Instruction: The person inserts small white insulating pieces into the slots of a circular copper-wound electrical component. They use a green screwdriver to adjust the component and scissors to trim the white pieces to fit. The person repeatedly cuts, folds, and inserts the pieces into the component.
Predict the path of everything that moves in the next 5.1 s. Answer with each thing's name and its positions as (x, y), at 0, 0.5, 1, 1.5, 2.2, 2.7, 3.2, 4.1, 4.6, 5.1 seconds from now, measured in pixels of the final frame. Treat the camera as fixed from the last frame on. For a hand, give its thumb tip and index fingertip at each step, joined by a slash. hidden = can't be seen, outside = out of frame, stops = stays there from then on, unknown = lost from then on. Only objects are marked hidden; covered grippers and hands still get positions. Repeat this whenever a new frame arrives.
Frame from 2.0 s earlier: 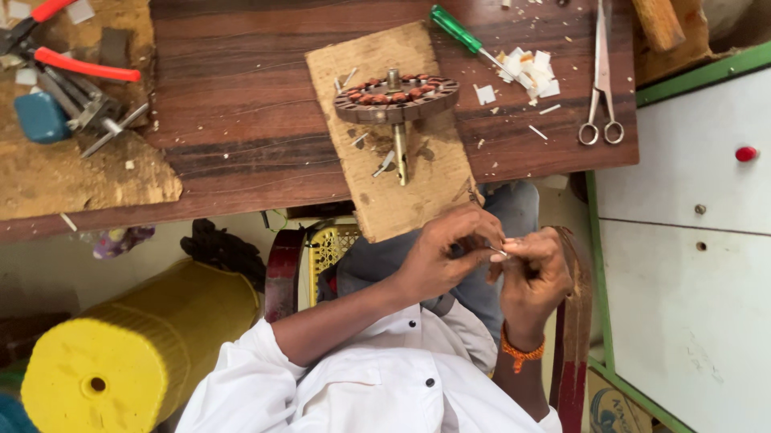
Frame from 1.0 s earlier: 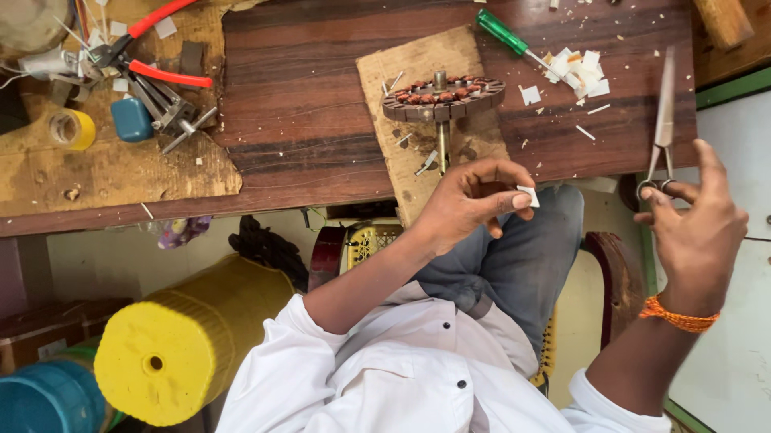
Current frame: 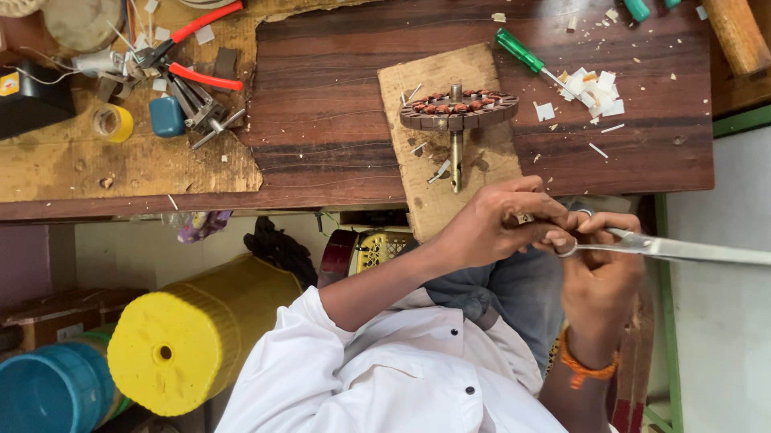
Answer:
steel scissors: (657, 247) (687, 233) (557, 241) (555, 245) (565, 250) (660, 247) (643, 245) (549, 232) (531, 239) (532, 239)
small white insulating piece: (564, 226) (562, 217) (556, 197) (551, 201) (558, 200) (545, 236) (543, 243) (527, 206) (528, 197) (528, 194)
left hand: (554, 236)/(566, 221) (553, 217)/(563, 203) (554, 193)/(559, 187) (552, 193)/(551, 191) (564, 188)/(563, 187) (543, 245)/(580, 184) (545, 245)/(548, 236) (527, 199)/(533, 189) (527, 187)/(529, 181) (531, 184)/(533, 178)
right hand: (555, 233)/(585, 226) (575, 219)/(603, 218) (529, 311)/(514, 264) (529, 323)/(517, 274) (535, 317)/(530, 295) (558, 249)/(577, 223) (550, 249)/(571, 230) (516, 290)/(503, 250) (504, 316)/(494, 265) (505, 311)/(501, 280)

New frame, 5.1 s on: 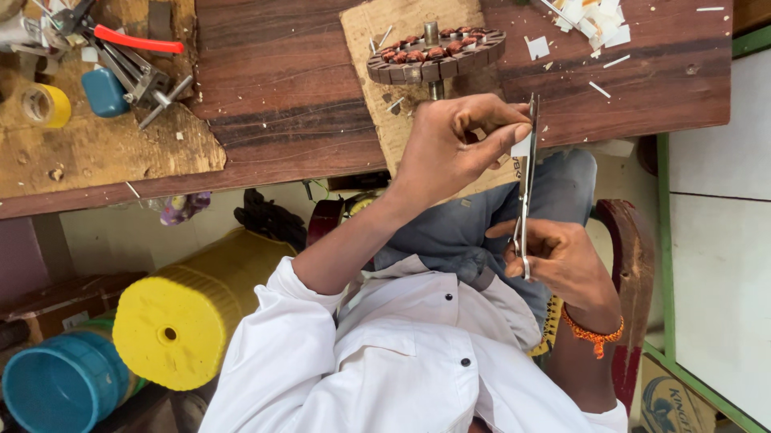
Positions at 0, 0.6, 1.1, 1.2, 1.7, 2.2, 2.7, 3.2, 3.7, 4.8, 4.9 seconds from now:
steel scissors: (526, 192) (699, 182) (542, 195) (539, 197) (535, 200) (540, 199) (538, 193) (646, 150) (659, 33) stops
small white insulating piece: (520, 144) (554, 139) (549, 143) (545, 142) (538, 149) (540, 145) (536, 141) (517, 125) (490, 153) (498, 159) (493, 162)
left hand: (523, 133)/(525, 126) (532, 141)/(536, 134) (533, 144)/(544, 130) (533, 143)/(541, 131) (527, 145)/(534, 136) (535, 142)/(540, 134) (530, 135)/(535, 130) (507, 126)/(512, 123) (485, 158)/(484, 135) (478, 167)/(487, 154) (480, 168)/(485, 152)
right hand: (501, 270)/(495, 236) (585, 208)/(591, 164) (509, 268)/(504, 220) (504, 278)/(501, 230) (504, 282)/(501, 242) (508, 281)/(505, 245) (507, 277)/(505, 244) (624, 212)/(624, 178) (673, 87)/(678, 44) (499, 156)/(508, 155) (501, 163)/(511, 154)

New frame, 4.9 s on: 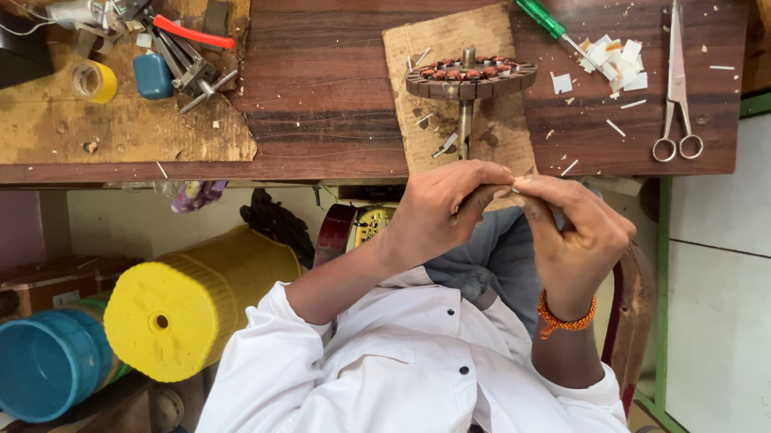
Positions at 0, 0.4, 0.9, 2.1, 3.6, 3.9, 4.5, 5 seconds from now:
small white insulating piece: (512, 185) hidden hidden (530, 193) (539, 183) (568, 142) (509, 72) (505, 72)
left hand: (499, 189)/(505, 174) (518, 192)/(517, 168) (549, 197)/(559, 175) (522, 199)/(519, 192) (492, 189)/(519, 139) (476, 87)/(517, 10) (478, 86)/(500, 35) (488, 90)/(505, 33)
right hand: (518, 187)/(529, 179) (519, 181)/(531, 179) (566, 179)/(579, 172) (532, 185)/(541, 182) (550, 186)/(550, 178) (568, 128)/(583, 127) (519, 75)/(524, 67) (520, 74)/(521, 65)

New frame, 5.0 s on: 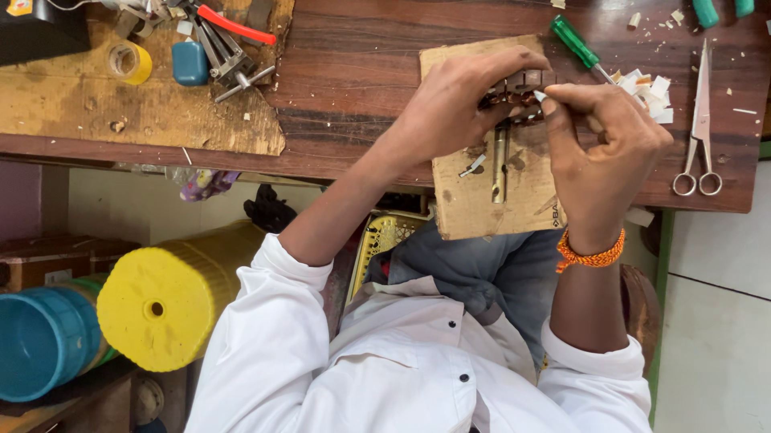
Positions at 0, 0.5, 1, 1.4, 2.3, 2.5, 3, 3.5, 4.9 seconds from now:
copper-wound stator with shaft: (504, 99) (503, 93) (520, 105) (526, 102) (524, 77) (523, 78) (510, 125) (513, 124) (516, 129)
small white insulating piece: (540, 96) (534, 102) (540, 115) (546, 108) hidden hidden (516, 132) (511, 135) hidden
left hand: (518, 112)/(543, 59) (504, 109)/(534, 74) (527, 128)/(547, 93) (533, 124)/(548, 92) (535, 92)/(539, 80) (534, 95)/(537, 86) (499, 138)/(551, 99) (494, 141)/(541, 91) (519, 159)/(528, 103)
right hand: (554, 99)/(556, 91) (543, 99)/(553, 93) (562, 119)/(561, 110) (563, 115)/(560, 105) (563, 91)/(554, 77) (564, 88)/(550, 78) (517, 133)/(533, 126) (511, 133)/(539, 86) (517, 147)/(549, 113)

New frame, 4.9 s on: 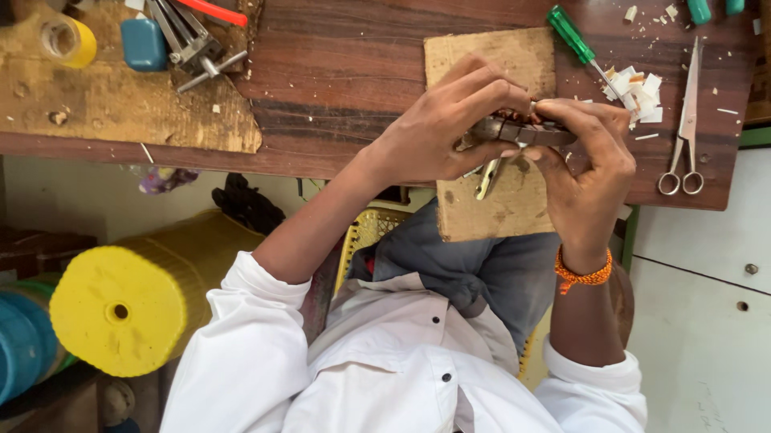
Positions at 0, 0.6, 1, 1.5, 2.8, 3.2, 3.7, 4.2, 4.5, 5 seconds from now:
copper-wound stator with shaft: (513, 129) (518, 125) (518, 133) (518, 136) (507, 128) (505, 124) (510, 127) (518, 126) (526, 118) (519, 118)
left hand: (512, 157)/(524, 100) (512, 147)/(513, 104) (517, 153)/(513, 114) (513, 172)/(512, 130) (494, 156)/(528, 124) (495, 156)/(523, 119) (505, 165)/(530, 114) (494, 163)/(538, 124) (517, 167)/(549, 90) (482, 119)/(461, 58)
right hand: (512, 146)/(544, 111) (531, 141)/(551, 110) (537, 137)/(550, 121) (528, 149)/(551, 122) (523, 147)/(538, 105) (521, 142)/(536, 102) (525, 143)/(547, 109) (544, 152)/(561, 120) (654, 152)/(665, 136) (637, 105)/(633, 95)

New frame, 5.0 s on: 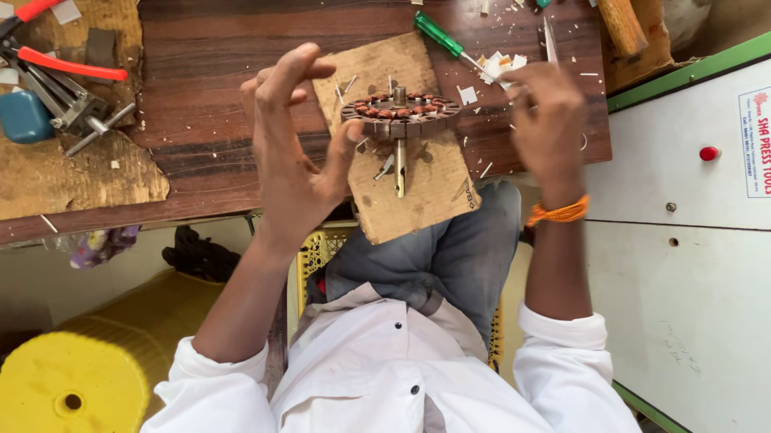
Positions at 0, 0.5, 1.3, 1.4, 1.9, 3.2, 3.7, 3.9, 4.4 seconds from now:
steel scissors: (552, 51) (552, 51) (552, 51) (552, 51) (565, 104) (564, 105) (564, 105) (564, 105) (552, 149)
small white insulating piece: (467, 95) (483, 112) (494, 239) (482, 225) (463, 200) (236, 117) stops
small white insulating piece: hidden hidden hidden hidden hidden (557, 128) (511, 230) (495, 224) (491, 207)
left hand: (364, 122)/(323, 70) (327, 184)/(339, 175) (480, 244)/(496, 226) (475, 234)/(491, 210) (460, 204)/(465, 185) (382, 237)/(389, 216) (510, 240)/(517, 217) (492, 232)/(490, 220) (489, 197)/(492, 194)
right hand: (515, 84)/(509, 76) (501, 126)/(494, 104) (509, 233)/(517, 229) (544, 194)/(546, 201) (576, 151)/(590, 140) (561, 125)/(562, 115) (523, 228)/(529, 229) (552, 176)/(563, 184) (549, 201)/(574, 163)

